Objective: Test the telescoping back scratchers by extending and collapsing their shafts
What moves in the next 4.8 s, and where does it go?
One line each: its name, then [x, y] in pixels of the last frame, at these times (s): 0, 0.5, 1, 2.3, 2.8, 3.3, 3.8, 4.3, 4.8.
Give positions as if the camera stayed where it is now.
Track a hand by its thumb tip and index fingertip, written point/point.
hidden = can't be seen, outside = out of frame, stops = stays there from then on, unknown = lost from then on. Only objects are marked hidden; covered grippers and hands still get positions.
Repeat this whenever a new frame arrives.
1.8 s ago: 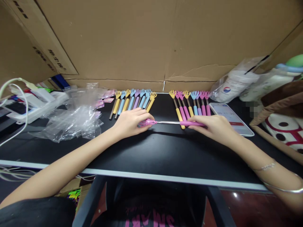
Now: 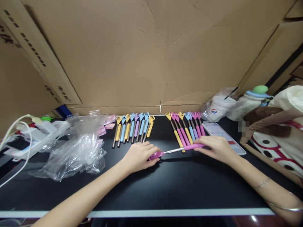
pink telescoping back scratcher: [176, 150] [177, 151] [170, 154] [170, 153] [168, 151] [170, 145] [173, 145] [173, 139] [176, 137]
left hand: [158, 157]/[158, 153] [158, 157]/[157, 154] [150, 156]/[152, 155] [158, 156]/[158, 152] [162, 153]/[154, 151] [151, 148]/[142, 146] [144, 148]/[137, 147] [134, 143]/[126, 142] [118, 140]/[110, 138]
right hand: [196, 148]/[195, 144] [197, 149]/[196, 146] [191, 156]/[190, 153] [180, 156]/[178, 149] [173, 152]/[177, 150] [189, 147]/[193, 145] [197, 146]/[201, 144] [208, 143]/[213, 140] [231, 140]/[235, 137]

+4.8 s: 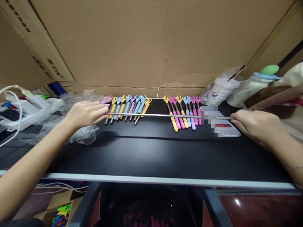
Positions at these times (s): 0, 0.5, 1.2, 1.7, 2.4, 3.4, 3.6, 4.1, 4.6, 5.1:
pink telescoping back scratcher: [170, 116] [172, 119] [167, 109] [167, 113] [164, 122] [164, 117] [164, 117] [165, 117] [169, 122] [167, 118]
left hand: [110, 114]/[102, 113] [110, 118]/[106, 117] [103, 112]/[103, 108] [105, 114]/[104, 111] [116, 122]/[116, 119] [116, 118]/[114, 115] [117, 118]/[116, 116] [123, 119]/[120, 118] [137, 123]/[133, 123] [133, 120]/[132, 118]
right hand: [229, 122]/[234, 120] [229, 124]/[235, 122] [221, 110]/[225, 109] [223, 115]/[226, 114] [205, 123]/[209, 124] [210, 121]/[217, 119] [210, 120]/[216, 122] [205, 122]/[212, 122] [200, 125]/[206, 124] [201, 122]/[202, 121]

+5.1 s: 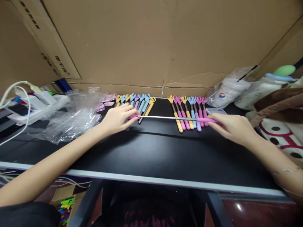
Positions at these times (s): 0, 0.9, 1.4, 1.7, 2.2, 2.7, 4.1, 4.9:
pink telescoping back scratcher: [172, 118] [169, 119] [170, 117] [170, 117] [170, 123] [170, 125] [173, 118] [175, 112]
left hand: [138, 118]/[136, 116] [134, 118]/[132, 116] [136, 117]/[134, 115] [137, 117]/[134, 116] [154, 124]/[151, 122] [155, 125]/[154, 123] [142, 117]/[134, 117] [110, 108]/[104, 108]
right hand: [207, 123]/[208, 122] [203, 122]/[202, 121] [204, 121]/[202, 120] [203, 121]/[202, 120] [186, 126]/[183, 124] [182, 128]/[183, 125] [198, 122]/[207, 122] [235, 119]/[237, 120]

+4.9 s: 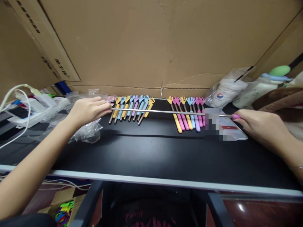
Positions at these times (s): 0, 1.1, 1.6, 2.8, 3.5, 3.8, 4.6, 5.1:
pink telescoping back scratcher: [174, 112] [176, 116] [174, 115] [172, 121] [172, 121] [171, 121] [171, 124] [169, 125]
left hand: [110, 110]/[104, 110] [110, 112]/[107, 110] [108, 112]/[106, 112] [136, 122]/[128, 122] [138, 120]/[134, 119] [140, 119]/[134, 118] [151, 124]/[143, 123] [156, 126]/[149, 124]
right hand: [234, 118]/[236, 119] [237, 121]/[247, 125] [237, 119]/[248, 123] [206, 123]/[214, 124] [206, 124]/[214, 126] [203, 126]/[206, 126] [191, 131]/[192, 129] [179, 128]/[186, 129]

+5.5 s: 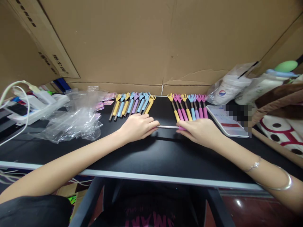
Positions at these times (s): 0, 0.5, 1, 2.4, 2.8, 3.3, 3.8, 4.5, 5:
pink telescoping back scratcher: [170, 127] [171, 125] [174, 117] [175, 115] [176, 111] [177, 114] [176, 114] stops
left hand: [158, 128]/[153, 126] [154, 124]/[150, 123] [124, 115]/[121, 115] [119, 115]/[118, 112] [112, 109]/[111, 107] [113, 113]/[112, 110] [112, 113]/[111, 111] [111, 112]/[109, 109] [110, 111]/[108, 107]
right hand: [178, 130]/[183, 128] [184, 127]/[189, 126] [217, 122]/[223, 124] [226, 121]/[233, 123] [235, 118]/[238, 119] [235, 119]/[237, 121] [237, 122]/[239, 120] [244, 120]/[245, 119] [242, 120]/[245, 120]

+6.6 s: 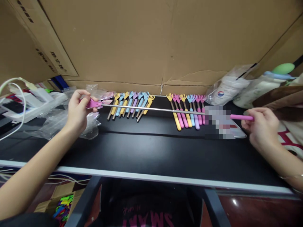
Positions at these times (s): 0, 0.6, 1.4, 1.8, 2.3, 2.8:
pink telescoping back scratcher: [169, 110] [165, 112] [166, 108] [167, 112] [167, 118] [170, 120]
left hand: [93, 97]/[88, 95] [111, 107]/[109, 102] [113, 104]/[110, 100] [133, 110]/[129, 105] [144, 117]/[141, 113] [148, 124]/[147, 119]
right hand: [247, 114]/[254, 112] [226, 112]/[229, 114] [228, 107]/[232, 107] [212, 110]/[217, 111] [200, 115]/[204, 116] [193, 119]/[195, 121]

